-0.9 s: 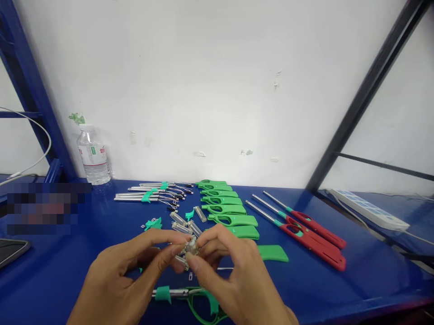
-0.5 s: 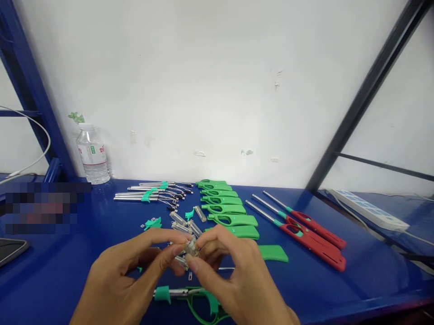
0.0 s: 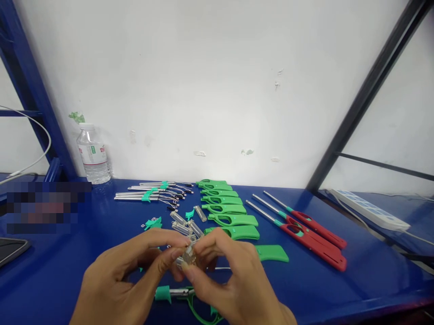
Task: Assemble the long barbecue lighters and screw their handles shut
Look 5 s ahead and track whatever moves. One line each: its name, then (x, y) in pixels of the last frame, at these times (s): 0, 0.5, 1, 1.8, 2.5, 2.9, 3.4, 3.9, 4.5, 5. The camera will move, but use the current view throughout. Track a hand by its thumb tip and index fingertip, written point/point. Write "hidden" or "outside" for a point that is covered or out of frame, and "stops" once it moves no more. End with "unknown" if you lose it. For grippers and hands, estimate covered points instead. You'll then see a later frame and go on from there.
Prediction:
small clear fuel canister with white valve: (189, 255) (190, 254) (202, 243) (236, 245) (234, 274) (236, 261) (232, 264) (231, 267) (232, 270) (234, 270)
left hand: (183, 240)/(182, 250) (178, 243)/(184, 248) (187, 235)/(189, 231) (201, 262)/(208, 272) (207, 286)/(220, 290) (206, 272)/(219, 278) (206, 265)/(216, 269) (211, 268)/(220, 276) (208, 270)/(221, 275) (208, 270)/(218, 273)
right hand: (184, 268)/(186, 265) (192, 263)/(193, 269) (201, 253)/(200, 252) (235, 250)/(226, 255) (225, 280)/(228, 288) (233, 264)/(225, 273) (234, 274)/(218, 264) (231, 268)/(220, 281) (232, 275)/(223, 285) (231, 277)/(220, 281)

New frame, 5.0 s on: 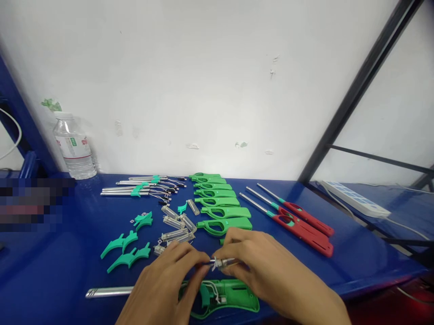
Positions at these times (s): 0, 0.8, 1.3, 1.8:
left hand: (199, 263)/(210, 266) (200, 263)/(207, 275) (199, 263)/(206, 273) (200, 264)/(207, 278)
right hand: (223, 269)/(211, 273) (223, 273)/(223, 284) (222, 273)/(220, 283) (226, 275)/(223, 286)

